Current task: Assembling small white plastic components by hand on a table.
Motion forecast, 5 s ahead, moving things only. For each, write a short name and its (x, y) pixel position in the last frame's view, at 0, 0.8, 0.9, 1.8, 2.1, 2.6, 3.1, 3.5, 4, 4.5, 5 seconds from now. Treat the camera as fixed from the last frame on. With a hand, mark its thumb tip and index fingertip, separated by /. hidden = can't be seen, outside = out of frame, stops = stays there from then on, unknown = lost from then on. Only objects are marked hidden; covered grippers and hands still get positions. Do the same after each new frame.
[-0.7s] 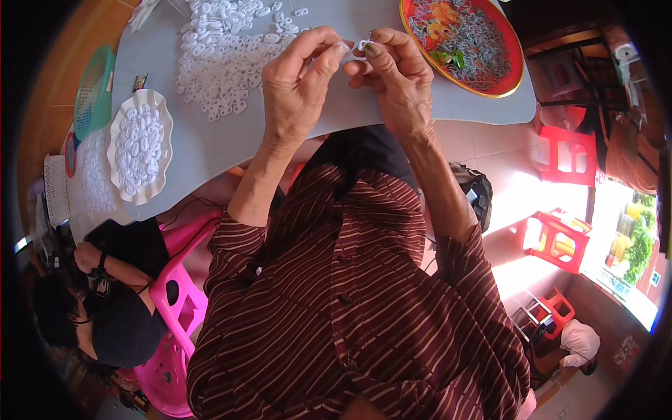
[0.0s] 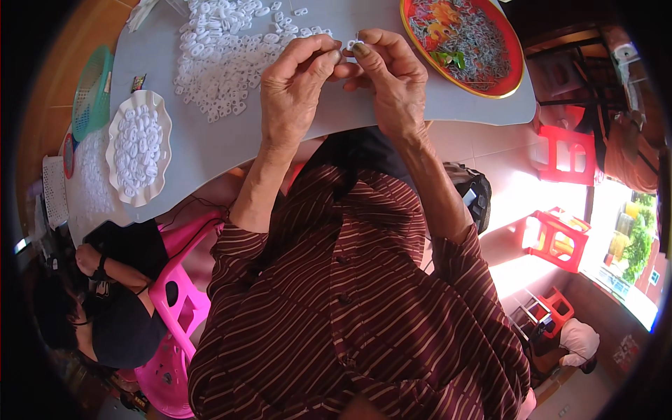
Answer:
small white plastic shell: (355, 45) (354, 54) (348, 52) (351, 51) (343, 62) (336, 68) (339, 65) (344, 61) (345, 61) (344, 62) (347, 57)
small white plastic plate with holes: (342, 52) (336, 59) (333, 58) (326, 51) (324, 48) (326, 50) (334, 52) (337, 49) (334, 48) (341, 52) (344, 51)
left hand: (331, 55)/(335, 44) (329, 59)/(334, 36) (332, 61)/(338, 41) (333, 54)/(338, 32) (314, 45)/(317, 22) (321, 43)/(328, 13) (328, 49)/(338, 16) (334, 54)/(333, 49) (334, 53)/(333, 39) (329, 52)/(333, 46) (335, 51)/(335, 49)
right hand: (362, 48)/(359, 38) (359, 57)/(357, 43) (355, 57)/(354, 43) (352, 58)/(357, 44) (346, 68)/(352, 48) (337, 74)/(348, 45) (340, 73)/(348, 45) (346, 67)/(352, 42) (346, 68)/(348, 54) (346, 66)/(352, 47) (347, 66)/(353, 45)

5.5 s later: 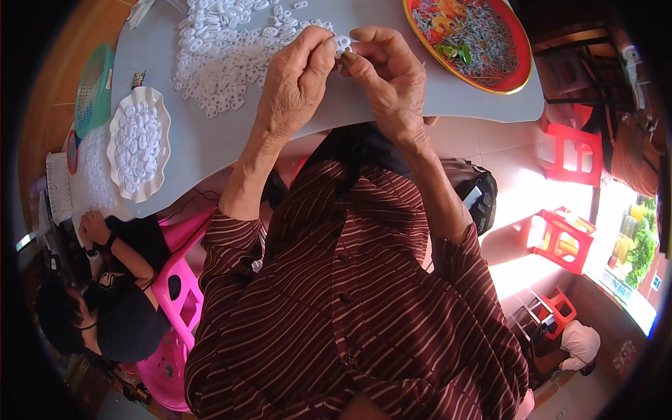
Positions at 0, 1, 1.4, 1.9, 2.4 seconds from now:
small white plastic shell: (345, 50) (342, 58) (341, 64) (347, 71) (352, 56)
small white plastic plate with holes: (342, 43) (342, 55) (341, 62) (347, 70) (352, 54)
left hand: (334, 42)/(332, 43) (328, 48)/(327, 54) (329, 54)/(325, 60) (333, 62)/(333, 64) (338, 55)/(338, 57)
right hand: (348, 59)/(355, 38) (336, 74)/(343, 47) (339, 75)/(344, 57) (342, 81)/(350, 66) (352, 64)/(352, 52)

